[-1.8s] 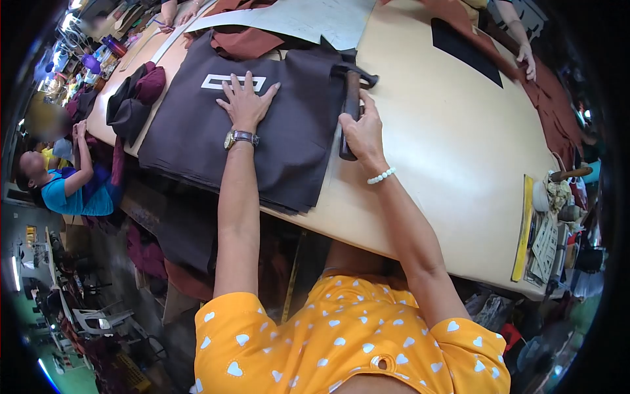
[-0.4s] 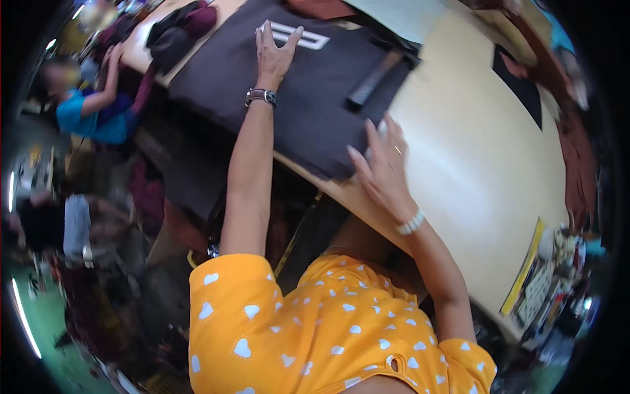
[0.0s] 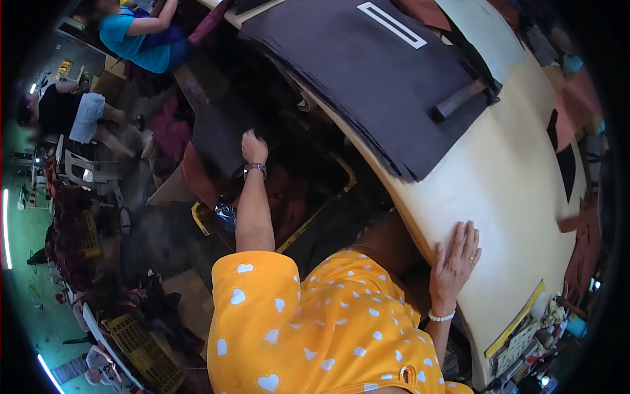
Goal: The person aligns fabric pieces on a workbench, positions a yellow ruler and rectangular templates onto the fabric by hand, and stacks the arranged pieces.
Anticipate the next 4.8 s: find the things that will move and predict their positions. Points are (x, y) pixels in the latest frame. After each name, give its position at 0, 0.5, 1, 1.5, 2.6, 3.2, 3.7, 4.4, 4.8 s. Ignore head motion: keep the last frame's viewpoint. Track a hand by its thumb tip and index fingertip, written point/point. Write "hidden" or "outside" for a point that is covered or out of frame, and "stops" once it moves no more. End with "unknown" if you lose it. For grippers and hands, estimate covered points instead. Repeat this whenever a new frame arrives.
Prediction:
dark brown fabric panel with U-shaped cutout: (224, 133) (222, 134) (221, 131) (223, 126) (272, 148) (502, 232) (586, 255) (494, 269) (493, 252)
left hand: (258, 137)/(252, 128) (247, 155)/(250, 144) (244, 150)/(245, 139) (241, 148)/(244, 136) (329, 137)/(336, 124) (557, 214)/(565, 200) unknown

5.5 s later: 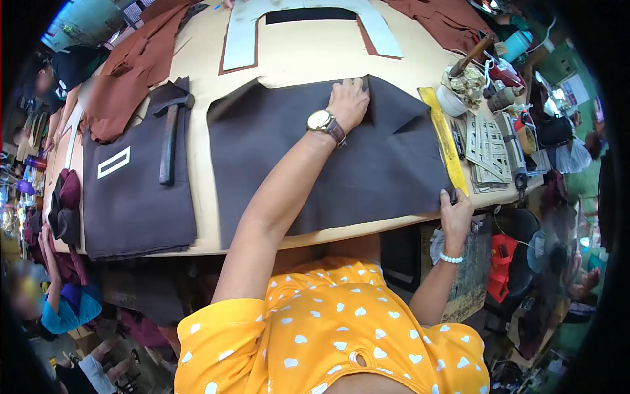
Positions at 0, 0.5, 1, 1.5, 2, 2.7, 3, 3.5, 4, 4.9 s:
dark brown fabric panel with U-shaped cutout: (330, 163) (311, 165) (268, 159) (311, 150) (289, 151) (282, 149) (284, 152) (276, 156) (289, 157) (292, 163)
left hand: (357, 103)/(359, 94) (368, 67)/(358, 75) (222, 150)/(205, 128) (277, 137)/(267, 113) (246, 155)/(244, 133) (241, 161)/(240, 139) (241, 162)/(239, 141) (311, 165)/(307, 141) (373, 204)/(349, 161) (372, 211)/(350, 171)
right hand: (445, 191)/(452, 200) (377, 141)/(367, 109) (306, 145)/(327, 118) (353, 128)/(372, 107) (335, 130)/(366, 104) (330, 132)/(364, 105) (330, 132)/(364, 105) (329, 136)/(362, 105) (370, 167)/(379, 134) (342, 101)/(349, 73)

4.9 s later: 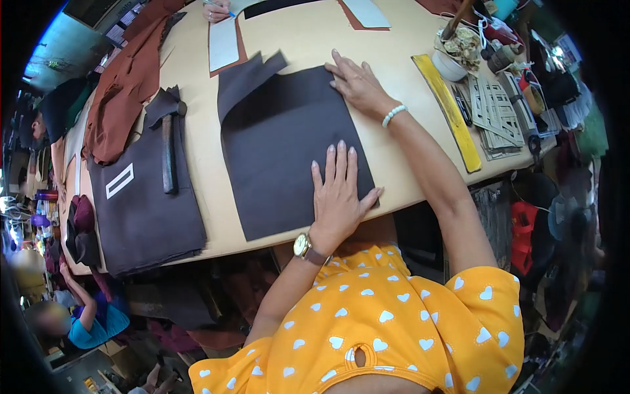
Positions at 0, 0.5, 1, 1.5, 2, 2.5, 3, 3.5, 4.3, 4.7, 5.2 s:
dark brown fabric panel with U-shaped cutout: (290, 153) (329, 184) (313, 173) (300, 188) (308, 195) (311, 195) (313, 197) (318, 197) (312, 184) (304, 173) (293, 200)
small thread snips: (462, 105) (462, 105) (458, 94) (446, 87) (357, 121) (358, 126) (358, 127) (445, 99) (461, 108) stops
left hand: (379, 191)/(350, 152) (338, 105)/(332, 90) (336, 105)/(324, 96) (328, 106)/(329, 105) (337, 122)/(331, 94) (340, 122)/(330, 90) (340, 122)/(331, 90) (338, 123)/(334, 92) (268, 195)/(256, 189) (266, 192)/(246, 173) (265, 195)/(243, 174)
right hand: (333, 82)/(335, 51) (397, 89)/(410, 72) (464, 99)/(466, 98) (447, 93)/(447, 82) (362, 121)/(357, 108) (360, 123)/(359, 105) (360, 124)/(359, 104) (440, 99)/(455, 87) (348, 154)/(348, 117) (298, 178)/(301, 164) (296, 168)/(297, 170)

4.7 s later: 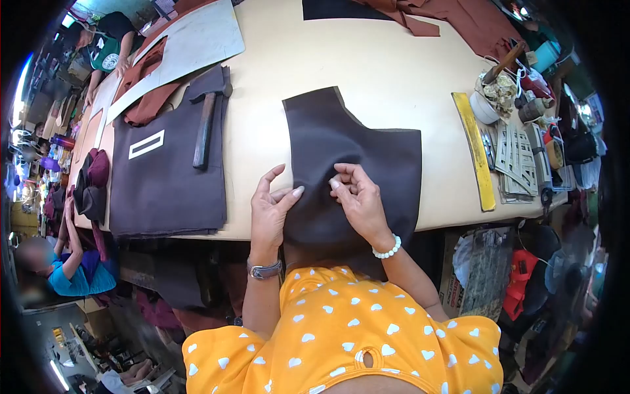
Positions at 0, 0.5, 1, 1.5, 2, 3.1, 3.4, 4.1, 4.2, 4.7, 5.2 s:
dark brown fabric panel with U-shaped cutout: (349, 177) (336, 196) (350, 199) (352, 206) (357, 197) (362, 192) (359, 205) stops
yellow ruler: (475, 151) (475, 151) (475, 151) (475, 151) (475, 151) (474, 149) (484, 144) (357, 190) (358, 190) (362, 177) (360, 176)
left hand: (300, 188)/(283, 166) (299, 191)/(281, 166) (242, 193)/(240, 174) (247, 205)/(244, 181) (303, 205)/(282, 176) (309, 185)/(270, 149) (309, 184)/(272, 146) (281, 205)/(271, 185) (290, 209)/(279, 188) (295, 199)/(284, 179) (297, 200)/(287, 179)
right hand: (333, 182)/(337, 170) (335, 171)/(334, 174) (458, 174)/(463, 155) (469, 187)/(481, 167) (428, 222)/(446, 196) (486, 191)/(498, 196) (520, 186)/(525, 182) (440, 182)/(451, 168) stops

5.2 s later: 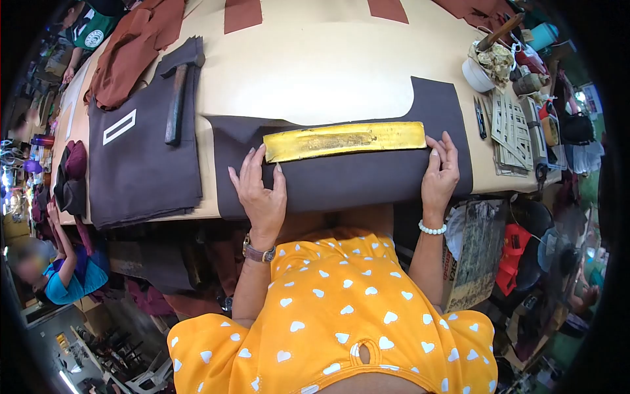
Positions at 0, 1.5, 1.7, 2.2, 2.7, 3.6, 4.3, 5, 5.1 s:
yellow ruler: (345, 140) (346, 140) (346, 139) (345, 139) (346, 139) (358, 139) stops
left hand: (276, 169)/(264, 147) (275, 169)/(276, 153) (275, 169)/(276, 153) (275, 168)/(275, 152) (275, 168)/(276, 153) (299, 170)/(297, 146) stops
right hand: (436, 149)/(444, 134) (421, 153)/(423, 144) (421, 151)/(423, 143) (421, 151)/(423, 143) (421, 151)/(423, 143) (510, 142)/(516, 141) (518, 147)/(518, 141) (517, 140)/(522, 144) (517, 140)/(521, 141)

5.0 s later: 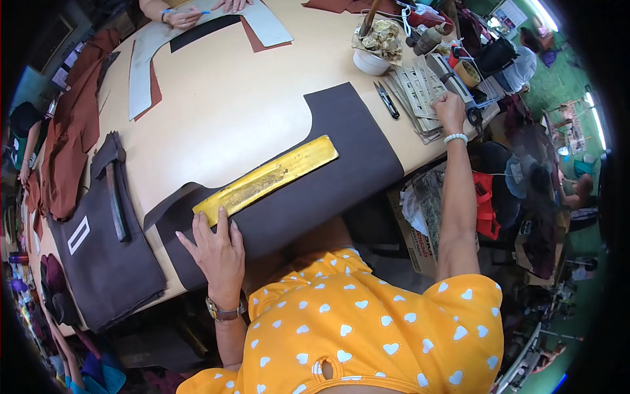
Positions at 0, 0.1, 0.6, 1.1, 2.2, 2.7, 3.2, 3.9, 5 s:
yellow ruler: (268, 179) (267, 179) (263, 180) (253, 186) (259, 184) stops
white rectangular slotted template: (425, 87) (425, 87) (445, 62) (306, 158) (272, 207) (271, 207) (275, 202) (272, 208) (271, 210)
left hand: (229, 227)/(220, 208) (229, 228)/(219, 208) (228, 225)/(219, 209) (209, 217)/(209, 204) (231, 231)/(206, 198) (231, 232)/(207, 198) (245, 250)/(243, 229) (242, 258)/(238, 233) (187, 238)/(169, 230)
right hand: (434, 100)/(441, 101) (435, 100)/(440, 99) (455, 80)/(448, 75) (339, 158)/(340, 136) (319, 178)/(324, 152) (318, 180)/(324, 156) (237, 268)/(233, 220) (289, 227)/(313, 171) (352, 130)/(358, 124)

